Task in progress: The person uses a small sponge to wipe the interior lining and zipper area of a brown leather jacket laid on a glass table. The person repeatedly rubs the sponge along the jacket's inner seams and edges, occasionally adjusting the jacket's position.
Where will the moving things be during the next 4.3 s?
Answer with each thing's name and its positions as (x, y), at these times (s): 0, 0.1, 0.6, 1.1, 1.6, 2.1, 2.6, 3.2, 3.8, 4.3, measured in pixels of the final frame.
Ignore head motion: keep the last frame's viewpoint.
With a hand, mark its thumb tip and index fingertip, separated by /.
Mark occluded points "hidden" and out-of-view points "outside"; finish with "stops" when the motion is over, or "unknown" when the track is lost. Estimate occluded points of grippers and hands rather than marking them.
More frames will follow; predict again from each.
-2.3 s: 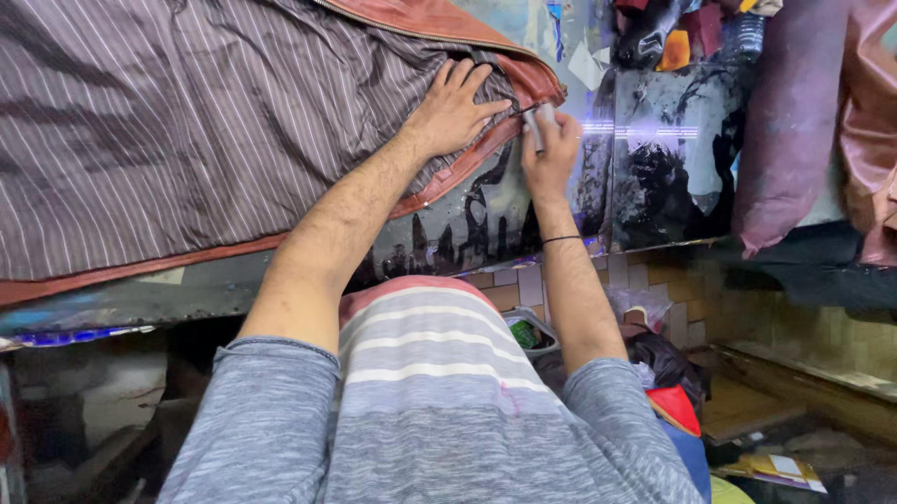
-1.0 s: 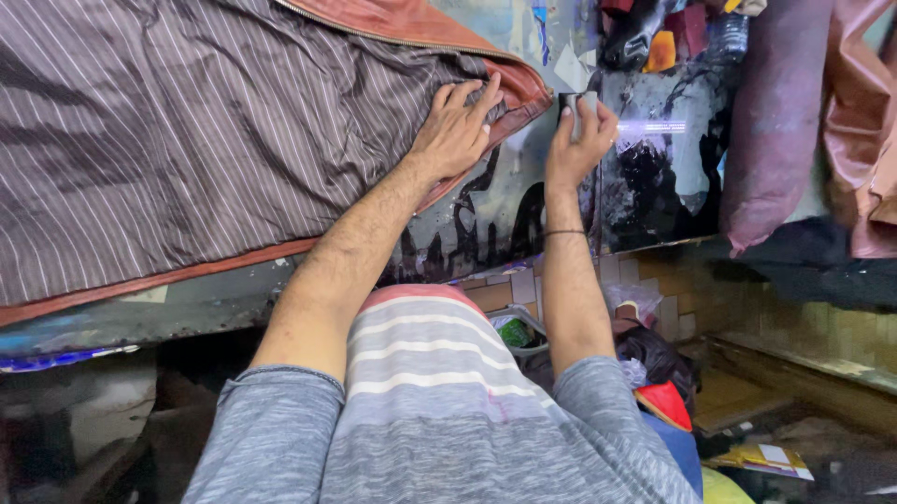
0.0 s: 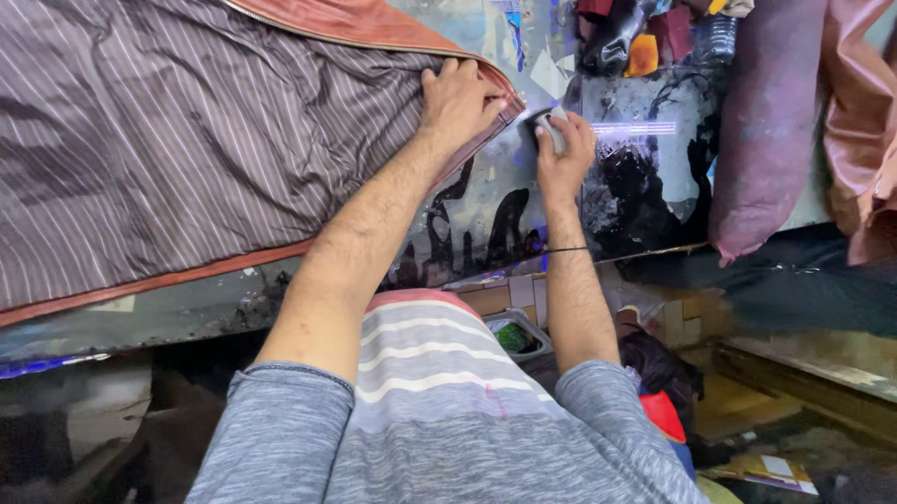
brown leather jacket with striped lining: (196, 147) (193, 152) (199, 161) (207, 169) (211, 173) (218, 176) (226, 179) (228, 185) (232, 184) (211, 164)
small stained sponge: (548, 127) (548, 115) (498, 121) (527, 100) (498, 106) (509, 107) (506, 93) (498, 104) (515, 99) (551, 130)
left hand: (501, 106)/(497, 96) (494, 103)/(492, 94) (482, 94)/(488, 88) (481, 91)/(486, 84) (481, 90)/(488, 81) (479, 89)/(486, 72) (481, 88)/(484, 66) (477, 84)/(480, 64) (478, 85)/(479, 66) (464, 97)/(482, 77)
right hand: (540, 130)/(552, 121) (539, 121)/(551, 112) (493, 117)/(494, 110) (519, 110)/(525, 100) (501, 100)/(506, 90) (498, 109)/(503, 100) (496, 107)/(500, 98) (494, 107)/(500, 96) (492, 115)/(499, 105) (554, 134)/(561, 122)

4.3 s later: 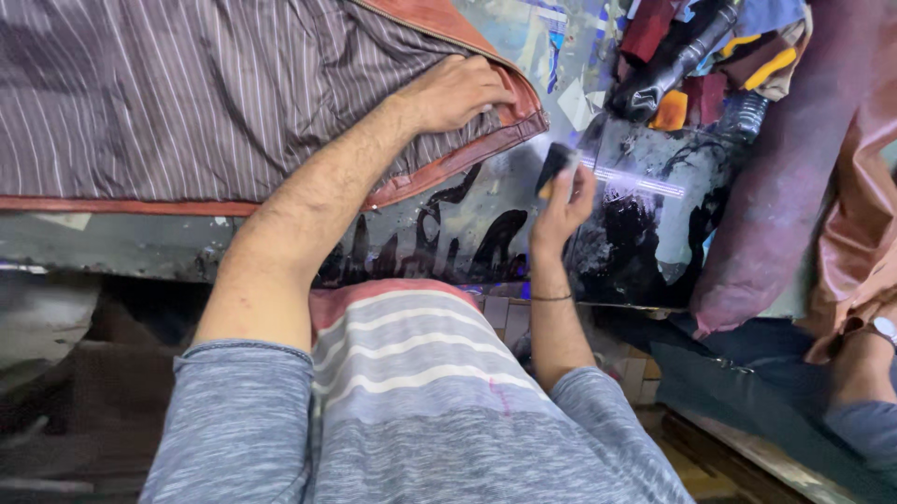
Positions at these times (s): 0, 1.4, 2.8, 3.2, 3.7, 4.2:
brown leather jacket with striped lining: (210, 95) (131, 67) (141, 88) (146, 89) (146, 90) (147, 98)
small stained sponge: (558, 168) (492, 199) (477, 142) (469, 156) (435, 159) (404, 173)
left hand: (488, 112)/(510, 99) (424, 143)/(451, 133) (417, 141)/(446, 127) (419, 138)/(425, 127) stops
right hand: (561, 173)/(569, 164) (498, 202)/(511, 190) (452, 149)/(460, 136) (447, 157)/(457, 150) (414, 167)/(422, 158) (397, 177)/(402, 165)

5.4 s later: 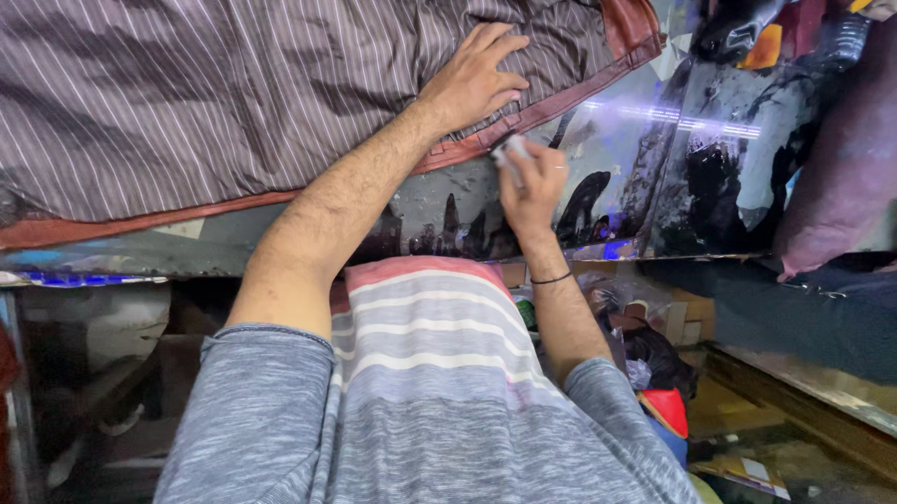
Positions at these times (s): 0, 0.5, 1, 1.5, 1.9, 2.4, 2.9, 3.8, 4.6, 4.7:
brown leather jacket with striped lining: (259, 91) (266, 86) (260, 71) (257, 65) (256, 67) (257, 62) (254, 67) (250, 76) stops
small stained sponge: (512, 154) (559, 163) (554, 160) stops
left hand: (514, 101)/(520, 86) (492, 109)/(500, 100) (477, 174)/(482, 152) (487, 195)/(484, 146) (486, 195)/(492, 157) (487, 192)/(486, 145) stops
right hand: (507, 163)/(514, 150) (566, 177)/(571, 160) (561, 169)/(567, 153) (559, 167)/(566, 149) stops

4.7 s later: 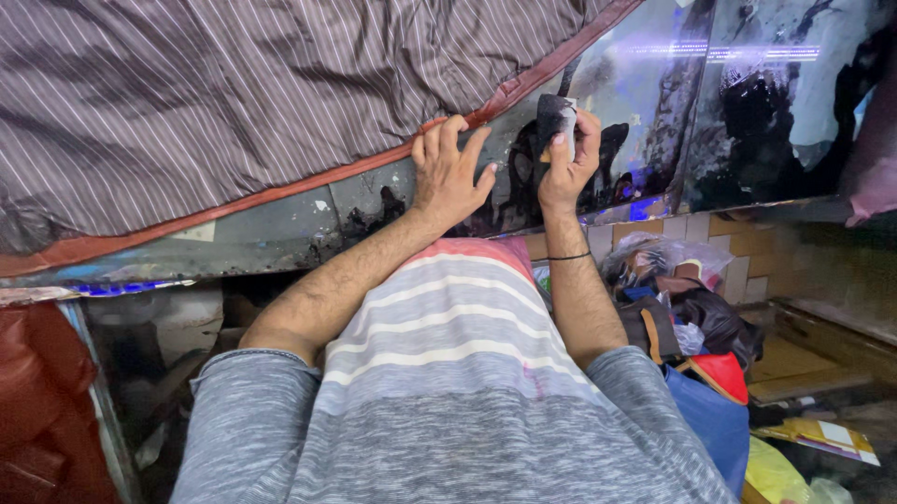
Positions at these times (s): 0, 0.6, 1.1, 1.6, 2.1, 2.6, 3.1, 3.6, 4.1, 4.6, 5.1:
brown leather jacket with striped lining: (244, 87) (239, 78) (239, 78) (232, 62) (226, 64) (228, 73) (228, 81) (220, 89) (224, 86) (223, 85) (232, 73)
small stained sponge: (556, 126) (558, 125) (566, 122) (567, 125) (569, 127) (568, 126) (558, 129) (527, 113) (549, 113) (521, 105) (546, 102)
left hand: (492, 171)/(485, 130) (485, 173)/(471, 153) (443, 148)/(457, 162) (468, 145)/(478, 112) (452, 98)/(454, 90) (457, 154)/(475, 149) (474, 143)/(480, 114) (469, 135)/(476, 110) (467, 135)/(480, 105) (469, 140)/(473, 96) (469, 142)/(472, 98)
right hand: (559, 135)/(570, 115) (563, 134)/(574, 113) (569, 132)/(579, 112) (572, 134)/(580, 115) (578, 136)/(585, 116) (577, 134)/(584, 116) (556, 137)/(569, 119) (518, 135)/(512, 116) (536, 123)/(551, 105) (502, 116)/(509, 103) (544, 104)/(555, 91)

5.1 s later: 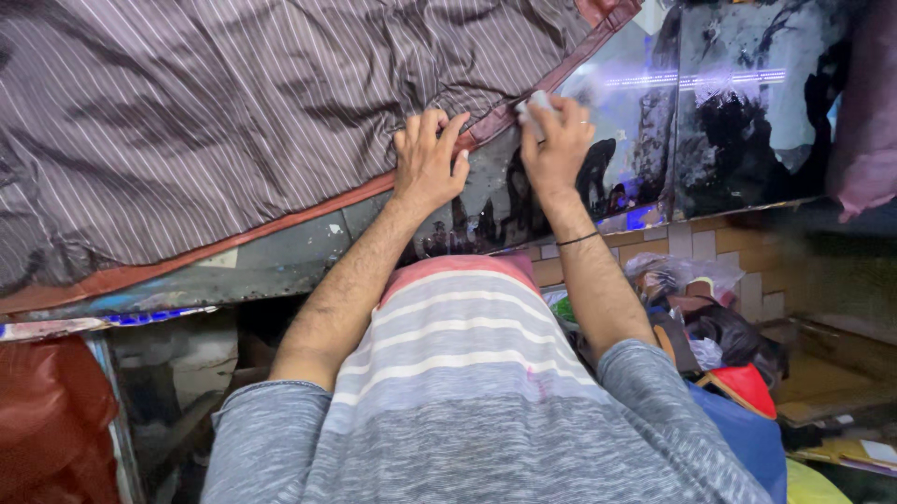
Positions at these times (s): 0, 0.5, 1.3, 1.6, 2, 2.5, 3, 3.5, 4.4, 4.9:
brown leather jacket with striped lining: (241, 112) (254, 76) (243, 7) (303, 4) (298, 23) (246, 49) (259, 114) (224, 76) (224, 31) (204, 32)
small stained sponge: (537, 112) (592, 171) (599, 163) (748, 149) (755, 128) (719, 136) (685, 148) (574, 123) outside outside
left hand: (466, 156)/(465, 115) (496, 35)/(476, 39) outside outside (401, 158)/(403, 116) (299, 200)/(283, 182) (336, 263)/(351, 234) (495, 41)/(519, 6) outside outside
right hand: (535, 114)/(544, 101) (594, 176)/(603, 161) (596, 174)/(612, 155) (726, 155)/(756, 141) (721, 137)/(737, 120) (717, 141)/(720, 127) (695, 155)/(709, 141) (588, 133)/(604, 109) (523, 10)/outside outside

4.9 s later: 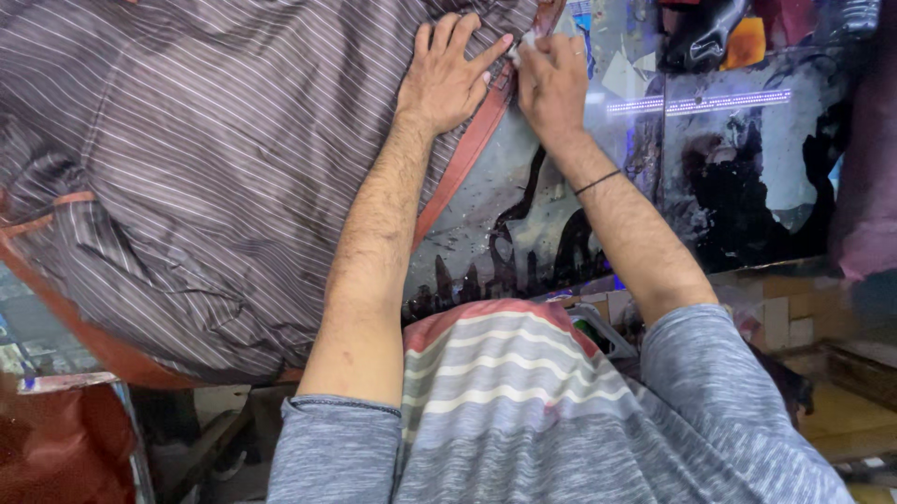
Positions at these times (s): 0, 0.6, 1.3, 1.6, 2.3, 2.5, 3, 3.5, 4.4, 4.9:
brown leather jacket with striped lining: (217, 154) (217, 134) (209, 136) (209, 140) (210, 143) (215, 144) (210, 151) (205, 172) (208, 166) (211, 176)
small stained sponge: (527, 48) (535, 40) (524, 62) (521, 51) (519, 41) (520, 43) (516, 68) (512, 83) (480, 128) (536, 50)
left hand: (483, 81)/(507, 38) (482, 78)/(509, 34) (475, 73)/(507, 25) (478, 72)/(510, 24) (475, 67)/(501, 22) (476, 65)/(502, 23) (466, 117)/(476, 79) (457, 126)/(471, 105) stops
right hand: (522, 69)/(521, 52) (534, 61)/(535, 41) (531, 76)/(530, 58) (532, 66)/(524, 47) (534, 57)/(527, 45) (528, 68)/(520, 55) (517, 95)/(510, 81) (509, 119)/(500, 105) (486, 141)/(480, 129) (533, 79)/(531, 59)

